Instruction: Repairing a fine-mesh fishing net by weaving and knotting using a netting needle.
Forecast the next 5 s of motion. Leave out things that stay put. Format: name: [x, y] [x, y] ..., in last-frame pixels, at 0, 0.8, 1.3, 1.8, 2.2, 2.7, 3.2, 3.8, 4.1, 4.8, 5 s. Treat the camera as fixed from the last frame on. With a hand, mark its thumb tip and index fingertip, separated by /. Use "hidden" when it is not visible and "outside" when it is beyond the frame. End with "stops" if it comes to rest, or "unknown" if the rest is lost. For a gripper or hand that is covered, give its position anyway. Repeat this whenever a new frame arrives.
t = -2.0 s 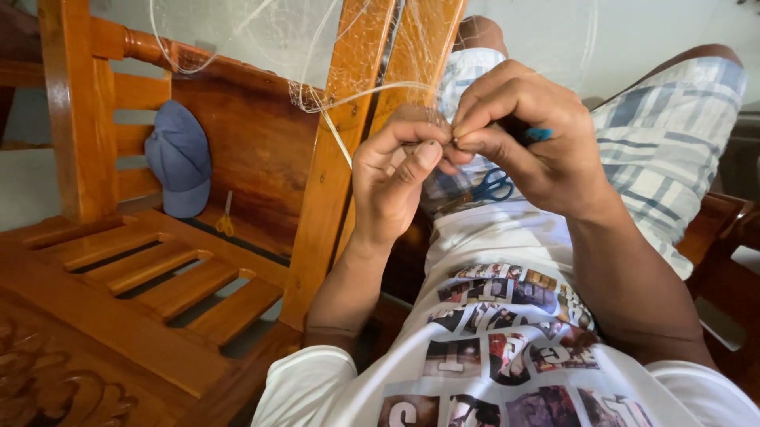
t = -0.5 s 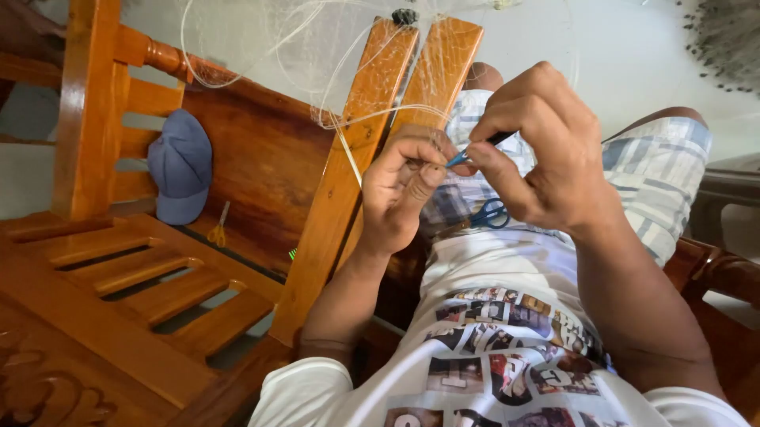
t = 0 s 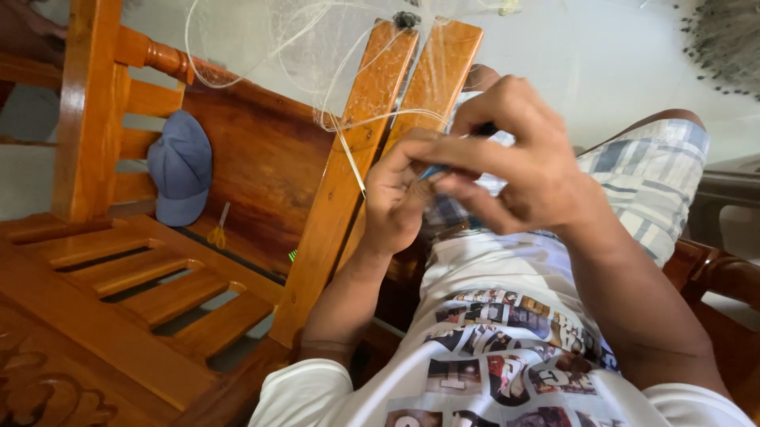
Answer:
blue netting needle: [442, 167] [450, 171] [455, 174] [482, 233] [498, 269] [503, 236] [499, 158] [461, 149] [462, 154] hidden hidden
clear fine-mesh fishing net: [386, 77] [376, 72] [374, 81] [400, 85] [418, 86] [414, 85] [391, 83] [393, 77] [397, 76] stops
left hand: [441, 173]/[443, 158] [404, 167]/[406, 158] [412, 166]/[418, 162] [444, 180]/[445, 180] [454, 191]/[455, 188] [451, 192]/[441, 181] [402, 158]/[406, 170] [403, 152]/[413, 162] [409, 149]/[416, 156] [421, 160]/[419, 162] [419, 157]/[419, 167]
right hand: [449, 181]/[431, 149] [422, 199]/[447, 145] [477, 186]/[479, 166] [496, 194]/[511, 179] [477, 232]/[462, 222] [463, 253]/[464, 229] [458, 177]/[444, 136] [464, 145]/[463, 147] [465, 149]/[458, 147] [553, 173]/[538, 183] [455, 190]/[478, 148]

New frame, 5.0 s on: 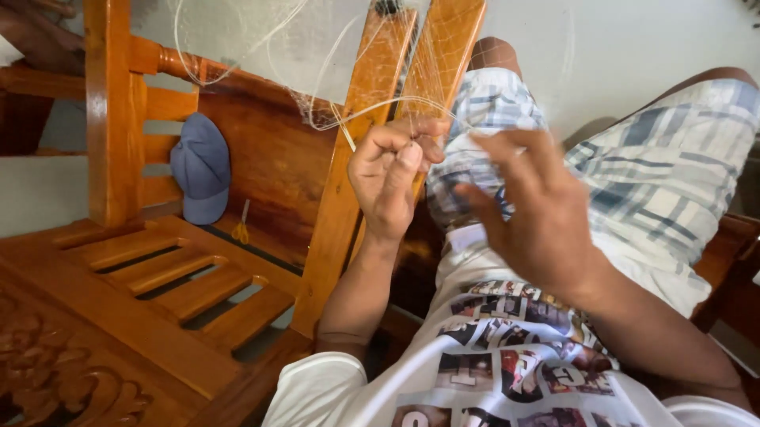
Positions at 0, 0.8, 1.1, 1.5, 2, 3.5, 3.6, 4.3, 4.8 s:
blue netting needle: hidden [520, 151] [521, 143] [520, 143] [515, 137] [517, 167] [513, 167] [506, 160] [504, 148]
clear fine-mesh fishing net: [386, 68] [396, 69] [394, 71] [400, 71] [405, 60] [406, 82] [408, 81] [412, 80] [385, 78]
left hand: [411, 150]/[415, 160] [416, 141]/[399, 158] [432, 157]/[405, 154] [433, 148]/[408, 147] [426, 123]/[448, 94] [445, 181]/[417, 170] [442, 180]/[413, 171] [445, 179]/[414, 166] [420, 180]/[402, 168]
right hand: [456, 180]/[477, 134] [470, 156]/[459, 126] [471, 152]/[466, 150] [468, 142]/[464, 145] [465, 136]/[466, 137] [469, 164]/[474, 171] [467, 163]/[472, 170] [454, 164]/[462, 163] [490, 164]/[475, 124]

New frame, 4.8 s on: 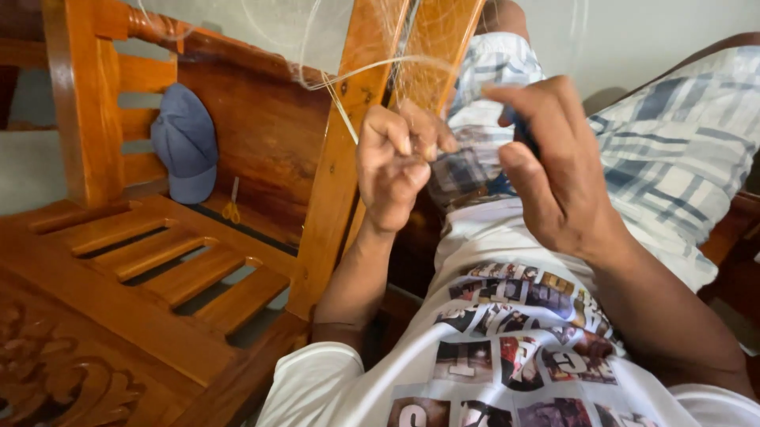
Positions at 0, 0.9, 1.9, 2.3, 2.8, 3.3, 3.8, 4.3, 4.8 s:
blue netting needle: [520, 128] [490, 157] [485, 148] [459, 145] [500, 145] [560, 147] [442, 138] [436, 178] [603, 76]
clear fine-mesh fishing net: [386, 45] [402, 57] [393, 59] [382, 23] [375, 32] [377, 41] [378, 58] [374, 59] [363, 53]
left hand: [426, 166]/[404, 151] [429, 163]/[418, 158] [425, 169]/[417, 161] [428, 175]/[419, 163] [442, 154]/[414, 162] [421, 139]/[424, 169] [411, 138]/[412, 173] [414, 133]/[424, 168] [431, 170]/[404, 173]
right hand: [505, 147]/[488, 100] [474, 150]/[486, 150] [466, 145]/[476, 141] [451, 151]/[439, 122] [458, 237]/[452, 218] outside/[717, 146] [454, 116]/[465, 129] [456, 164]/[454, 170] [660, 76]/[600, 100]

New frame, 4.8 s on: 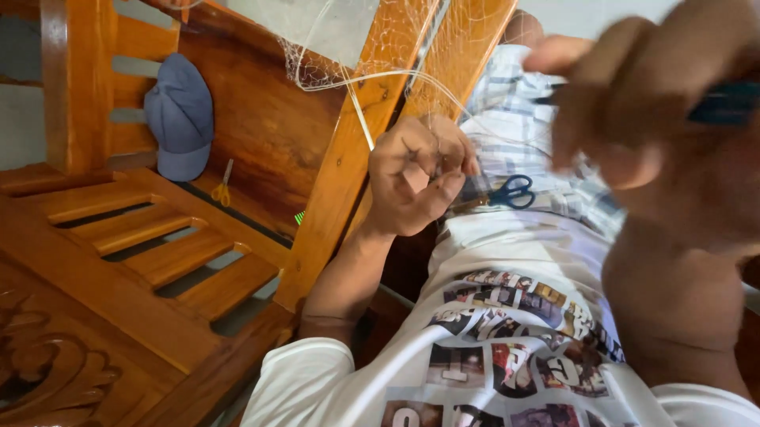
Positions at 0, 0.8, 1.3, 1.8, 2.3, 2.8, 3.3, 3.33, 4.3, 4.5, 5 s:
blue netting needle: [665, 102] [555, 129] [563, 142] [576, 240] [532, 192] [493, 150] [460, 196] [458, 198] [544, 147] [547, 143] [580, 128]
clear fine-mesh fishing net: [404, 47] [420, 48] [425, 55] [418, 55] [420, 55] [417, 60] [422, 54] [422, 56] [418, 61] [421, 58] [424, 56]
left hand: [457, 174]/[427, 174] [470, 171]/[434, 177] [471, 176]/[436, 187] [466, 174]/[440, 180] [459, 173]/[436, 174] [462, 173]/[441, 175] [440, 175]/[428, 188] [450, 181]/[433, 188] [458, 177]/[431, 180] [455, 177]/[427, 179] [462, 171]/[427, 182]
right hand: [723, 109]/[658, 124] [465, 106]/[483, 91] [465, 110]/[494, 102] [497, 214]/[504, 216] [513, 155]/[497, 165] [487, 134]/[505, 133] [455, 246]/[449, 242] [449, 284]/[430, 280] [495, 140]/[529, 121] [466, 130]/[500, 110] [484, 147]/[489, 131]

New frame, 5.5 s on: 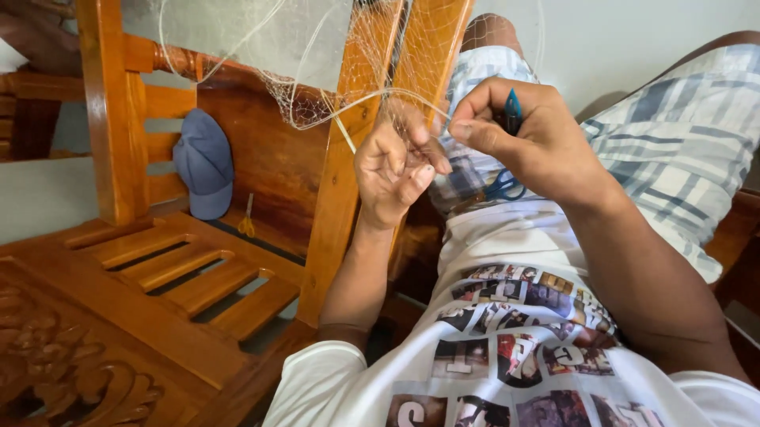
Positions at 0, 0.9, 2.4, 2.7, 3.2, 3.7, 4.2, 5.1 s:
blue netting needle: [512, 114] [522, 102] [473, 185] [467, 154] [515, 187] [513, 200] [512, 209] [543, 143]
clear fine-mesh fishing net: [386, 59] [385, 57] [379, 72] [388, 70] [386, 71] [398, 69] [398, 78] [391, 79]
left hand: [428, 168]/[398, 173] [447, 161]/[416, 161] [393, 178]/[420, 173] [416, 168]/[422, 172] [452, 158]/[423, 167] [460, 157]/[425, 167] [463, 162]/[431, 176] [453, 165]/[424, 168]
right hand: [452, 128]/[459, 130] [502, 122]/[483, 91] [459, 206]/[471, 186] [465, 162]/[472, 150] [532, 199]/[529, 196] [484, 166]/[502, 130] [481, 194]/[470, 181] [496, 161]/[468, 141]

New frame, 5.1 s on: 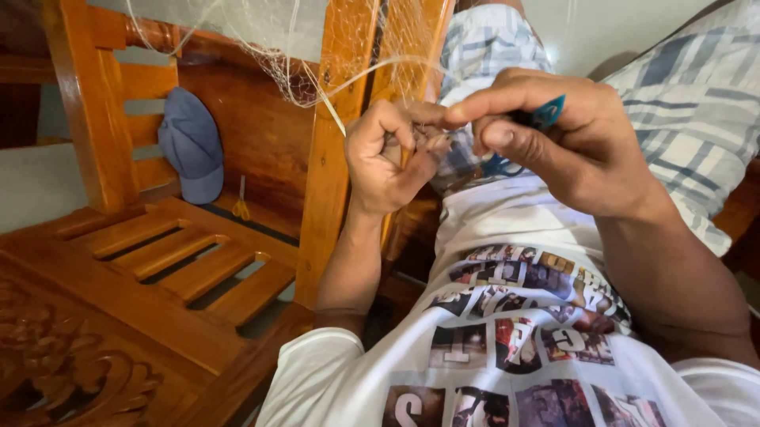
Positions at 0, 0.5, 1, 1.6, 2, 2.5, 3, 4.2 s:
blue netting needle: [540, 115] [562, 141] [621, 128] [532, 134] [444, 89] [420, 135] [410, 196] hidden
clear fine-mesh fishing net: [368, 45] [367, 41] [362, 40] [359, 35] [355, 18] [345, 24] [350, 25] [355, 25]
left hand: [441, 142]/[411, 146] [433, 125]/[403, 146] [430, 131]/[397, 144] [404, 162]/[371, 142] [423, 192]/[376, 145] [362, 187]/[397, 158] [426, 209]/[408, 167] [405, 195]/[372, 146]
right hand: [488, 137]/[457, 115] [492, 171]/[476, 152] [576, 119]/[536, 99] [542, 151]/[494, 134] [436, 76]/[464, 68] [438, 122]/[437, 118] [410, 215]/[406, 199] [517, 156]/[506, 149]

